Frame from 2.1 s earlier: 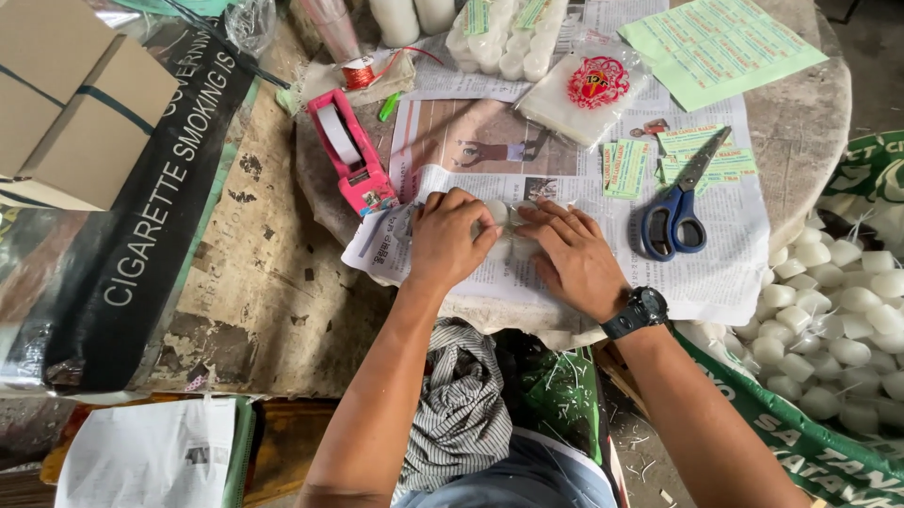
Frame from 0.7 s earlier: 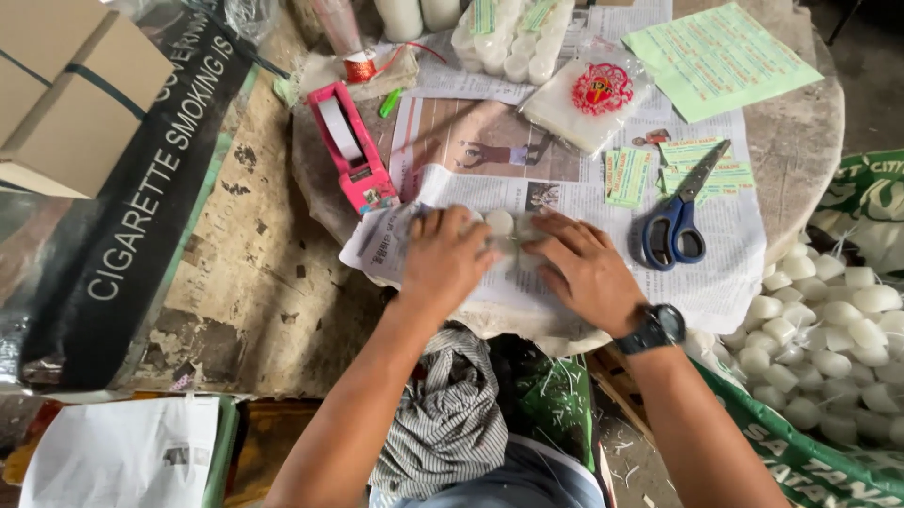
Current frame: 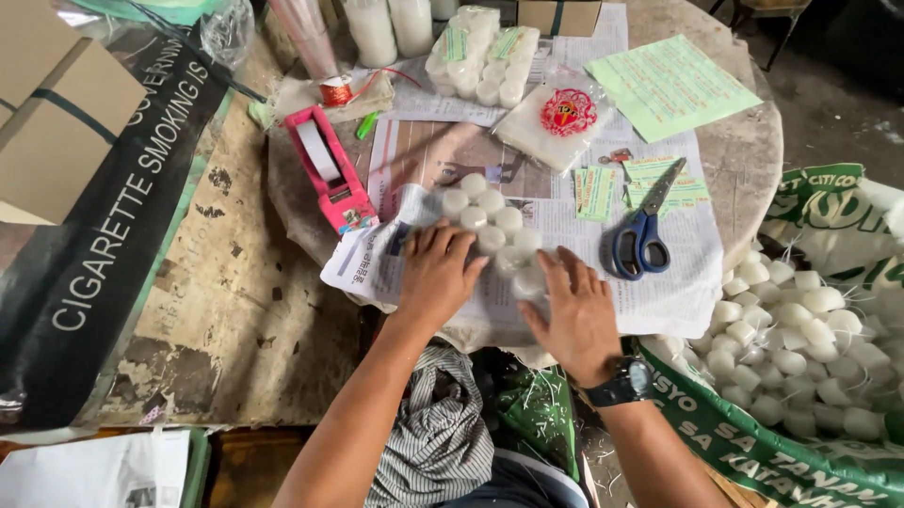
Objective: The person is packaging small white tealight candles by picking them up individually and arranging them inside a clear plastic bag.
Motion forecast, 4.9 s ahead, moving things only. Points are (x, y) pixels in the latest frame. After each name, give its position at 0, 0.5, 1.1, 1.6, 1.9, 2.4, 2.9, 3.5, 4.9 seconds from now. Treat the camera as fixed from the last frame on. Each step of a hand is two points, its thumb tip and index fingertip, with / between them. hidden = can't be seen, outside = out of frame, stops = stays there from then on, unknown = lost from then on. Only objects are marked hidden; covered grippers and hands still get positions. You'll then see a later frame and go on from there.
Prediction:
clear plastic bag of white tealight candles: (494, 231) (488, 216) (479, 220) (479, 213) (476, 210) (477, 209) stops
left hand: (487, 259)/(473, 237) (469, 307)/(455, 300) (460, 287)/(468, 284) (470, 287)/(475, 283) (467, 280)/(470, 280) (477, 285)/(474, 276) (484, 278)/(483, 281) (486, 280)/(483, 284) (495, 280)/(487, 260)
right hand: (526, 303)/(540, 254) (529, 304)/(526, 267) (502, 306)/(494, 287) (496, 295)/(488, 271) (495, 282)/(489, 275) (493, 276)/(497, 276) (535, 297)/(533, 275) (527, 274)/(511, 272) (515, 270)/(506, 272)

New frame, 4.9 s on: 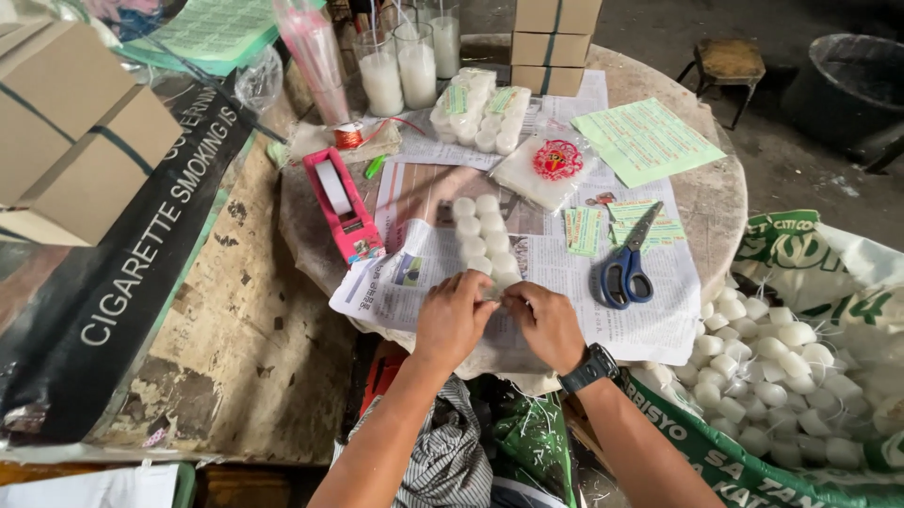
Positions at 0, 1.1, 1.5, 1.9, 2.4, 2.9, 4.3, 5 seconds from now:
left hand: (494, 307)/(487, 288) (488, 301)/(481, 298) (493, 289)/(486, 290) (488, 293)/(483, 286) (490, 292)/(480, 284) (484, 299)/(484, 284) (359, 239)/(357, 237) (473, 292)/(472, 288)
right hand: (512, 298)/(504, 300) (501, 294)/(500, 291) (504, 285)/(507, 285) (504, 281)/(502, 277) (507, 294)/(501, 290) (506, 296)/(508, 294) (499, 291)/(499, 289) (503, 292)/(502, 289)

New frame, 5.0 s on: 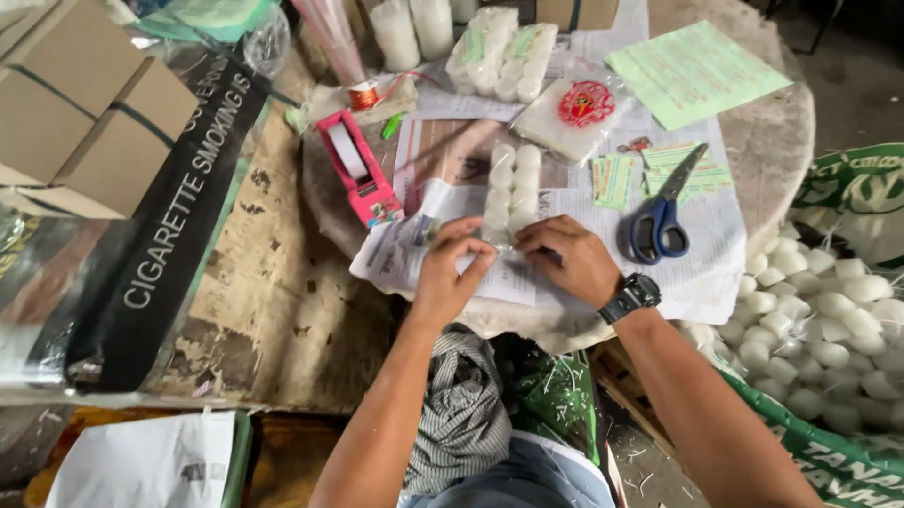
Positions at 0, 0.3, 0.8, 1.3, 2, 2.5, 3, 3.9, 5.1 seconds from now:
left hand: (491, 254)/(490, 249) (512, 251)/(513, 248) (518, 257)/(509, 244) (517, 254)/(504, 244) (508, 232)/(494, 229) (500, 217)/(488, 212) (511, 251)/(513, 232) (496, 267)/(495, 239) (433, 231)/(424, 212)
right hand: (524, 252)/(523, 250) (530, 255)/(530, 252) (530, 253)/(532, 252) (525, 263)/(529, 252) (527, 255)/(525, 255) (531, 261)/(513, 246) (526, 269)/(524, 226) (529, 269)/(521, 223) (518, 266)/(521, 218)

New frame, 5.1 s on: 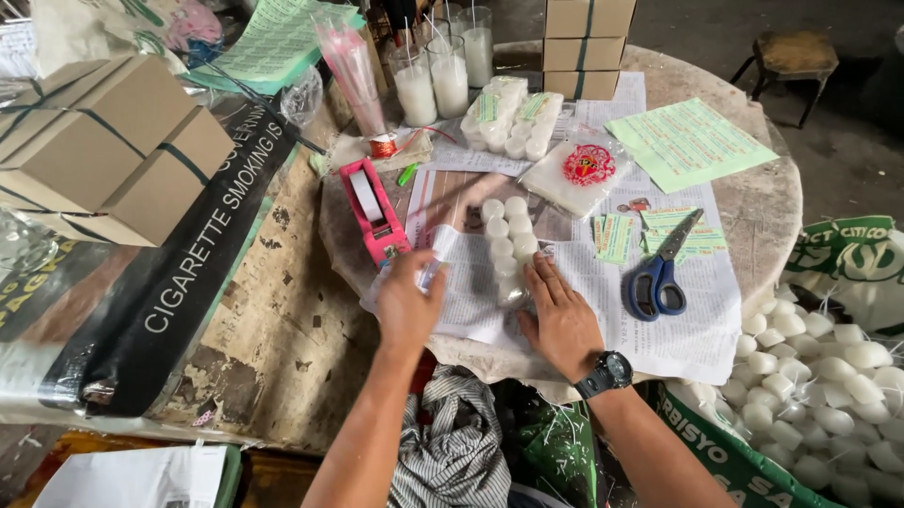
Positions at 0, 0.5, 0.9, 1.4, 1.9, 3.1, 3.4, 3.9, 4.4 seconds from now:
clear plastic bag of white tealight candles: (511, 247) (508, 248) (509, 249) (509, 251) (510, 249) (504, 295) (512, 289) (523, 289) (521, 291)
left hand: (442, 274)/(434, 256) (368, 217)/(367, 229) (375, 212)/(379, 216) (393, 256)/(394, 256) (462, 293)/(472, 298) (478, 360)/(485, 349) (502, 350)/(508, 336) (516, 346)/(521, 334) (518, 343)/(514, 338)
right hand: (520, 311)/(525, 267) (518, 311)/(518, 268) (521, 310)/(525, 270) (523, 312)/(524, 272) (523, 308)/(515, 276) (492, 360)/(493, 326) (508, 351)/(511, 318) (512, 359)/(517, 319) (515, 361)/(518, 330)

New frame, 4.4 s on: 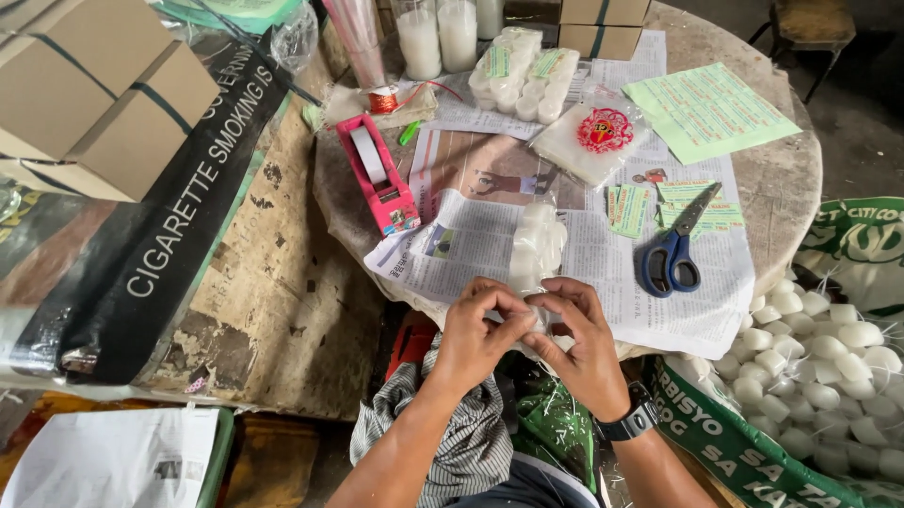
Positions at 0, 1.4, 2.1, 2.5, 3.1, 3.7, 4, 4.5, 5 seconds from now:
clear plastic bag of white tealight candles: (535, 260) (519, 281) (520, 246) (516, 234) (495, 229) (490, 227) stops
left hand: (529, 314)/(525, 308) (483, 314)/(480, 302) (522, 309)/(499, 288) (516, 299)/(502, 284) (368, 178)/(360, 195) (394, 218)/(390, 218) (367, 231)/(362, 230) (497, 292)/(508, 285) (500, 273)/(497, 273)
right hand: (526, 332)/(530, 300) (559, 329)/(570, 299) (536, 315)/(552, 266) (530, 297)/(534, 264) (510, 289)/(511, 260) (502, 286)/(503, 258) (507, 283)/(506, 255) (499, 319)/(497, 255) (504, 291)/(496, 260)

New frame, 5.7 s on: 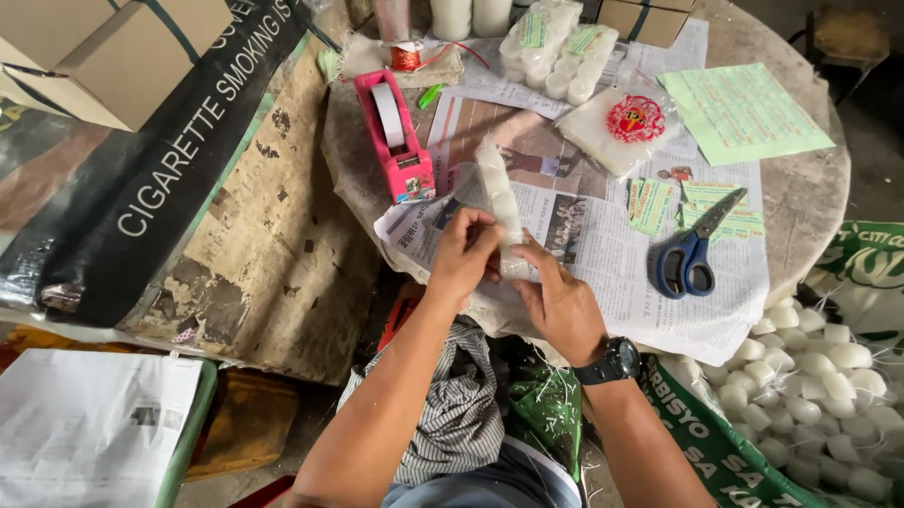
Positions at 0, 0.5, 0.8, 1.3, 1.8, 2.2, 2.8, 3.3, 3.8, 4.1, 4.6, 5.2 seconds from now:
clear plastic bag of white tealight candles: (500, 210) (500, 210) (498, 211) (504, 212) (538, 215) (536, 199) (586, 197) (544, 215) (541, 212) (547, 214) (545, 213) (552, 207)
left hand: (501, 227)/(492, 225) (528, 283)/(505, 237) (523, 283)/(513, 239) (518, 244)/(527, 239) (504, 236)/(495, 218) (535, 195)/(516, 160) (574, 183)/(558, 151) (525, 252)/(540, 221) (396, 138)/(388, 161) (403, 135)/(397, 140) (397, 222)/(392, 227) (535, 274)/(542, 271)
right hand: (519, 280)/(517, 248) (529, 278)/(524, 237) (529, 282)/(529, 239) (529, 284)/(537, 243) (571, 247)/(581, 237) (559, 289)/(578, 258) (577, 236)/(629, 200) (535, 282)/(540, 239) (522, 276)/(533, 237) (526, 276)/(539, 238) (531, 277)/(543, 244) (564, 268)/(548, 244)

